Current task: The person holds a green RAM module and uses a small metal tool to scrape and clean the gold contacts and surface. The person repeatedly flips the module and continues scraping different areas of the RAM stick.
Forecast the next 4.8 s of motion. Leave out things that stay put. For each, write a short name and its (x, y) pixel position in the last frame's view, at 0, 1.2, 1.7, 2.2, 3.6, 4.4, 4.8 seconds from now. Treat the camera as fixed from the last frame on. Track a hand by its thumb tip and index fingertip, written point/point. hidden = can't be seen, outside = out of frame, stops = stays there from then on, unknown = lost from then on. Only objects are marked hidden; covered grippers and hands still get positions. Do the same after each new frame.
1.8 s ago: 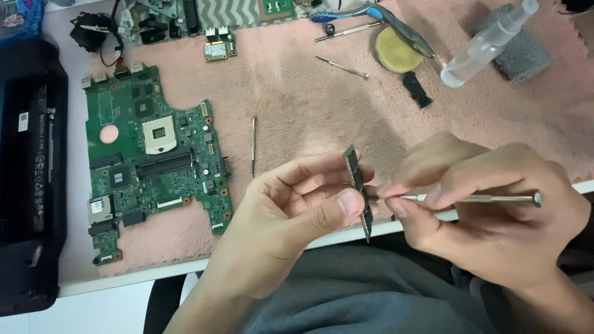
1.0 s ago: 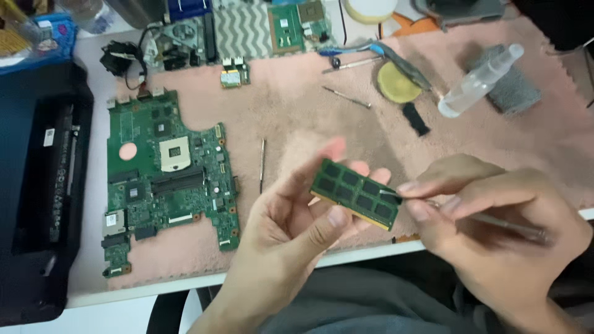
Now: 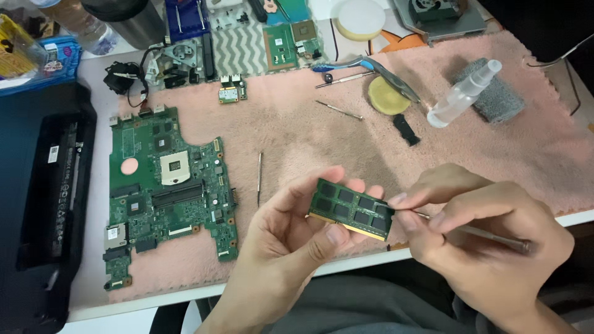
small silver precision screwdriver: (455, 225) (452, 238) (451, 240) (449, 243) (442, 233) (420, 218) (408, 223)
left hand: (346, 233)/(345, 176) (333, 213)/(366, 186) (335, 214)/(364, 183) (336, 214)/(361, 184) (336, 214)/(357, 182) (341, 211)/(334, 168) (345, 212)/(332, 170)
right hand: (403, 214)/(434, 222) (404, 241)/(449, 221) (402, 239)/(446, 225) (399, 242)/(439, 231) (396, 237)/(438, 223) (385, 229)/(423, 212) (377, 235)/(400, 225)

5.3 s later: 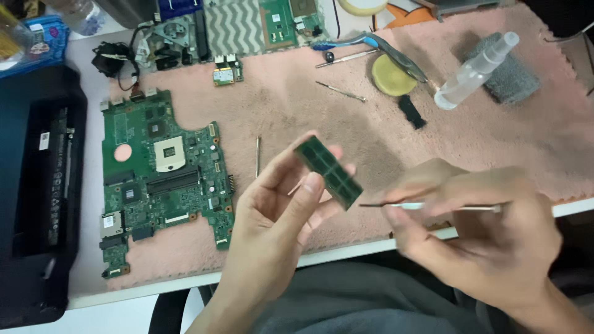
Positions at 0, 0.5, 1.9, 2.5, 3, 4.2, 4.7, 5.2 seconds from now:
green RAM module: (329, 173) (329, 173) (347, 190) (347, 189) (348, 192) (351, 192) (361, 202) (362, 203)
small silver precision screwdriver: (430, 207) (449, 200) (458, 213) (457, 217) (456, 217) (457, 214) (464, 204) (467, 200)
left hand: (316, 182)/(318, 137) (316, 191)/(309, 132) (327, 204)/(358, 163) (325, 200)/(362, 169) (327, 201)/(363, 171) (329, 200)/(365, 172) (338, 209)/(377, 178) (339, 211)/(376, 179)
right hand: (392, 217)/(430, 208) (407, 197)/(470, 209) (413, 221)/(479, 214) (417, 225)/(478, 218) (416, 229)/(474, 216) (414, 223)/(474, 218) (421, 212)/(486, 205) (423, 205)/(493, 203)

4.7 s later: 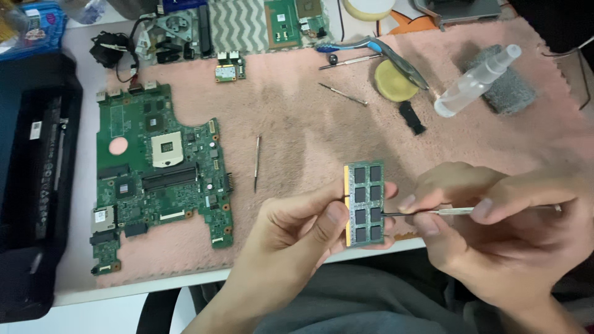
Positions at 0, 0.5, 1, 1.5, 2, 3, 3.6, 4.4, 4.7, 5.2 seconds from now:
green RAM module: (365, 204) (366, 206) (358, 198) (354, 196) (355, 195) (359, 199) (362, 200) (363, 199) (358, 195) (357, 194)
small silver precision screwdriver: (468, 211) (470, 207) (464, 218) (446, 222) (446, 219) (451, 214) (448, 204) (447, 206) (444, 211) (442, 212)
left hand: (343, 211)/(381, 181) (343, 213)/(379, 183) (340, 207)/(368, 174) (338, 206)/(368, 177) (338, 202)/(367, 175) (348, 210)/(365, 170) (346, 206)/(378, 184) (348, 207)/(379, 182) (342, 204)/(374, 182) (339, 201)/(370, 181)
right hand: (424, 217)/(491, 212) (426, 210)/(497, 211) (418, 226)/(482, 224) (406, 230)/(465, 223) (406, 227)/(465, 224) (409, 215)/(469, 218) (408, 207)/(467, 207) (408, 213)/(467, 208) (402, 220)/(461, 211) (400, 220)/(457, 219)

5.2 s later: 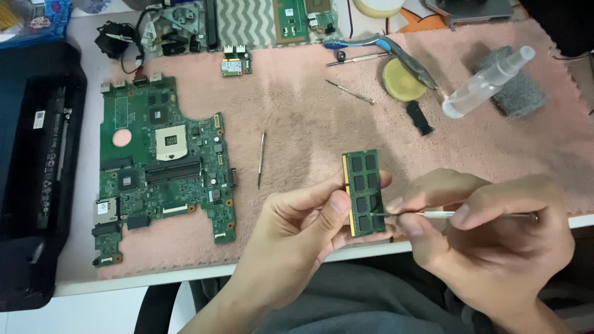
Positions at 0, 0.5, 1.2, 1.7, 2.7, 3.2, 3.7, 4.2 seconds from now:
green RAM module: (364, 193) (362, 191) (358, 190) (352, 199) (353, 214) stops
small silver precision screwdriver: (451, 214) (448, 222) (470, 196) (470, 195) (443, 226) (432, 238) (422, 247) (421, 249)
left hand: (346, 200)/(378, 181) (345, 199)/(372, 173) (358, 218)/(338, 192) (372, 221)/(345, 192) (375, 223)/(341, 217) (383, 224)/(339, 220) (377, 222)/(339, 215) (373, 222)/(339, 214)
right hand: (407, 221)/(467, 222) (408, 227)/(463, 226) (427, 195)/(488, 201) (428, 191)/(488, 204) (396, 209)/(452, 236) (386, 224)/(445, 248) (380, 235)/(427, 261) (378, 238)/(425, 260)

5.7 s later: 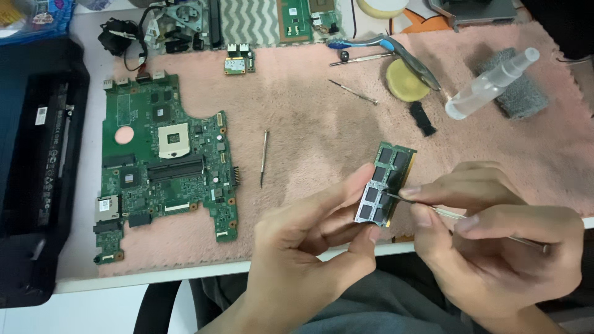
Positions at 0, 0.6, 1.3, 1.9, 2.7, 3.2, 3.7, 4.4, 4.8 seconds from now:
green RAM module: (386, 184) (386, 183) (381, 180) (378, 177) (358, 200) (366, 222) stops
small silver precision screwdriver: (462, 219) (462, 219) (450, 227) (446, 230) (435, 207) (450, 206) stops
left hand: (375, 241)/(370, 173) (377, 240)/(371, 173) (374, 236)/(364, 168) (372, 234)/(362, 165) (346, 194)/(341, 177) (359, 210)/(355, 192) stops
right hand: (417, 202)/(475, 222) (417, 203)/(474, 224) (402, 214)/(461, 232) (399, 215)/(453, 237) (400, 210)/(445, 213) (410, 204)/(462, 214) (409, 202)/(461, 212) (409, 195)/(464, 213) (405, 199)/(456, 214)

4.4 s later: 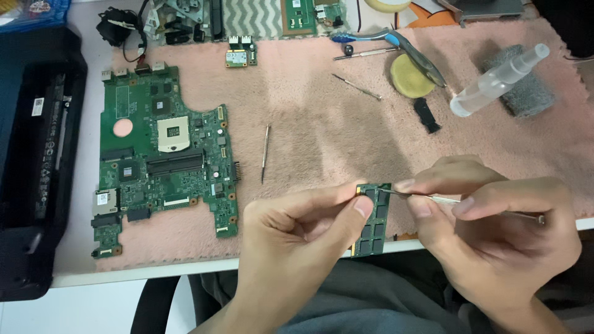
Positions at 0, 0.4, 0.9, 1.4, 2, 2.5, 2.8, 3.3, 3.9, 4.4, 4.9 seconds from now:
green RAM module: (372, 220) (369, 218) (365, 209) (370, 206) (414, 237) (426, 253) (419, 251) (406, 243) (394, 240) (393, 242) (391, 237)
small silver precision screwdriver: (459, 203) (455, 204) (441, 217) (463, 206) (508, 226) (517, 239) (514, 238) (494, 221) (514, 242) (499, 245) (505, 242)
left hand: (364, 207)/(362, 191) (362, 206)/(359, 189) (356, 199)/(352, 185) (373, 217)/(359, 162) (403, 286)/(411, 181) (426, 329)/(421, 191) (425, 326)/(410, 190) (407, 314)/(402, 190) (398, 314)/(387, 185) (402, 320)/(392, 185) (403, 305)/(392, 182)
right hand: (415, 193)/(473, 212) (411, 197)/(464, 213) (397, 212)/(450, 225) (422, 208)/(474, 216) (462, 223)/(524, 240) (469, 235)/(534, 254) (465, 234)/(531, 253) (456, 223)/(512, 234) (463, 240)/(538, 250) (452, 244)/(523, 257) (452, 240)/(524, 253)

